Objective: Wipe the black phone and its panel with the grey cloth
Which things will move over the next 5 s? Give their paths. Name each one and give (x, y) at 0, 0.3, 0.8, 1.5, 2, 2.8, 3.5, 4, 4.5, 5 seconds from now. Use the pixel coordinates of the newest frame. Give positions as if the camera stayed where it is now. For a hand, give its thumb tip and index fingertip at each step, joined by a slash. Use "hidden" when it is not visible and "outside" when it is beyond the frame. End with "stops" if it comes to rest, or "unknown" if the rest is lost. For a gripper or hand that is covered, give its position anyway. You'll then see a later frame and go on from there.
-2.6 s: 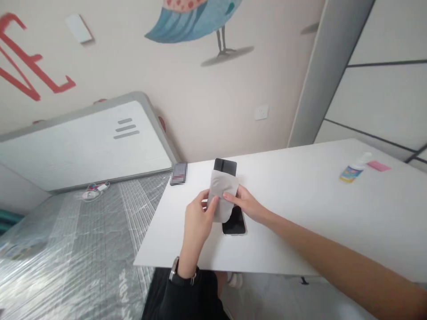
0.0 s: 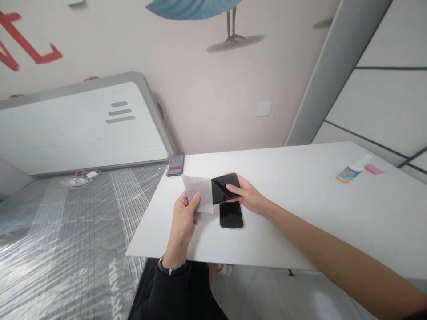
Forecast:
black phone: (220, 189) (220, 192) (219, 188) (210, 196) (209, 189) (208, 197) (202, 185) (210, 192) (229, 192) (222, 185)
grey cloth: (199, 194) (203, 204) (197, 192) (184, 195) (196, 197) (194, 202) (204, 201) (185, 201) (215, 215) (212, 210)
left hand: (205, 192)/(202, 190) (205, 192)/(202, 199) (201, 192)/(198, 188) (175, 191)/(179, 188) (203, 191)/(203, 195) (198, 193)/(191, 186) (210, 194)/(208, 192) (185, 190)/(181, 188) (220, 206)/(222, 206) (215, 199)/(216, 197)
right hand: (224, 186)/(223, 181) (225, 187)/(224, 182) (227, 183)/(222, 181) (217, 202)/(218, 203) (218, 195)/(220, 198) (215, 205)/(220, 207) (215, 200)/(217, 203) (222, 187)/(228, 191) (231, 178)/(234, 178) (222, 188)/(224, 177)

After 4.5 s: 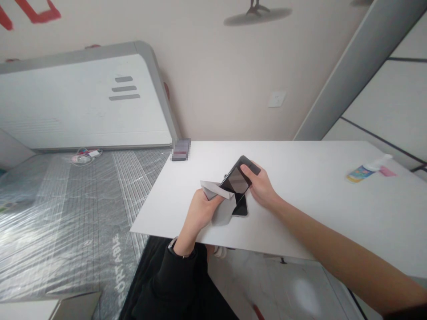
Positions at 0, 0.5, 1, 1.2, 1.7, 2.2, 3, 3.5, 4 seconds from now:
black phone: (237, 180) (230, 172) (220, 181) (211, 173) (209, 173) (225, 176) (227, 182) stops
grey cloth: (221, 201) (218, 196) (217, 199) (212, 192) (202, 185) (211, 194) (214, 203) (210, 195) (210, 197)
left hand: (227, 192)/(227, 193) (221, 186)/(222, 184) (220, 187)/(217, 188) (209, 179)/(207, 178) (196, 174)/(192, 172) (212, 181)/(208, 178) (219, 193)/(215, 186) (210, 179)/(209, 176) (208, 180)/(206, 178)
right hand: (240, 166)/(242, 167) (230, 175)/(231, 165) (222, 190)/(217, 170) (222, 192)/(220, 168) (227, 179)/(233, 182) (242, 162)/(241, 174) (235, 171)/(238, 179) (237, 171)/(237, 180) (238, 168)/(240, 179)

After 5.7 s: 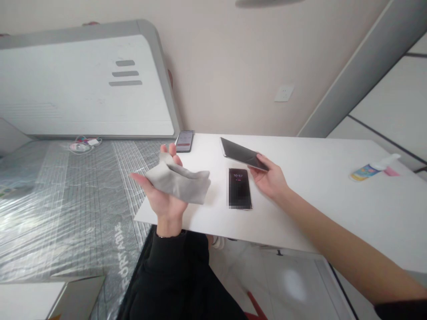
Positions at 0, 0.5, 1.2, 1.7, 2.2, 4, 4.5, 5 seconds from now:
black phone: (243, 155) (221, 169) (210, 185) (213, 170) stops
grey cloth: (177, 181) (162, 187) (173, 188) (174, 190) (194, 194) hidden (202, 193) (205, 188)
left hand: (128, 166)/(163, 147) (137, 173)/(153, 157) (155, 172)/(165, 160) (154, 168)/(172, 155) (176, 170)/(195, 153) unknown
right hand: (254, 156)/(255, 155) (225, 176)/(220, 174) (203, 205)/(209, 183) (205, 186)/(208, 187) (205, 183)/(207, 182) (233, 181)/(233, 169) (230, 172)/(226, 172) (221, 165)/(220, 164)

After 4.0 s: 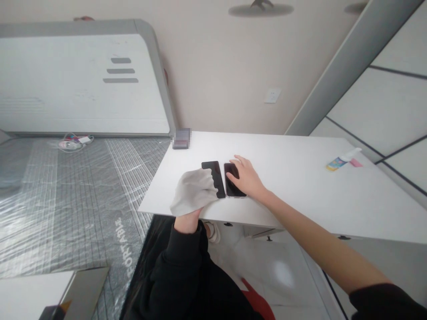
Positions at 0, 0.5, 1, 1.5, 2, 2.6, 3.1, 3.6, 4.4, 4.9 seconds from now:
grey cloth: hidden (206, 180) (208, 176) (210, 171) stops
black phone with clock display: (234, 180) (237, 183) (237, 183) (243, 183) (248, 186) (228, 192) (220, 196) (224, 205) (219, 208) (209, 201)
clear phone case: hidden hidden hidden hidden (245, 179) (226, 204) (220, 209) (224, 193) (220, 196) (208, 215)
right hand: (228, 173)/(228, 163) (226, 164)/(222, 165) (219, 158)/(217, 158) (232, 170)/(233, 169) (260, 166)/(254, 173) (249, 178)/(240, 186) (242, 195)/(229, 191) (249, 211)/(224, 199) (235, 220)/(225, 210) (235, 200)/(220, 192)

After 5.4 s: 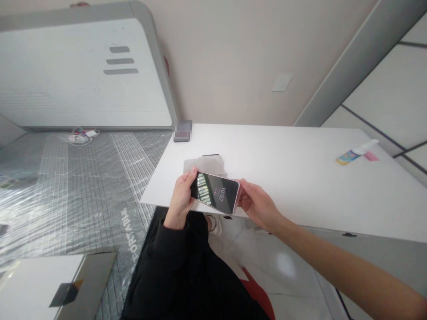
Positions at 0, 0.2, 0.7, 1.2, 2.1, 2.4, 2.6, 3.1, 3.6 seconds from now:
black phone with clock display: (215, 192) (211, 182) (211, 185) (214, 186) (220, 179) (225, 178) (251, 176) (265, 171) (304, 147)
clear phone case: (215, 206) (211, 195) (211, 198) (213, 199) (221, 192) (226, 190) (249, 165) (257, 186) (272, 179)
left hand: (198, 165)/(201, 176) (193, 162)/(197, 173) (192, 164)/(196, 175) (195, 164)/(200, 173) (197, 167)/(204, 172) (201, 170)/(209, 175) (220, 172)/(228, 174) (235, 173)/(245, 178) (272, 186)/(267, 168)
right hand: (239, 181)/(225, 186) (231, 200)/(219, 188) (230, 203)/(218, 191) (227, 207)/(221, 201) (240, 185)/(233, 173) (248, 176)/(237, 164) (267, 165)/(265, 153) (288, 154)/(277, 152) (336, 127)/(324, 130)

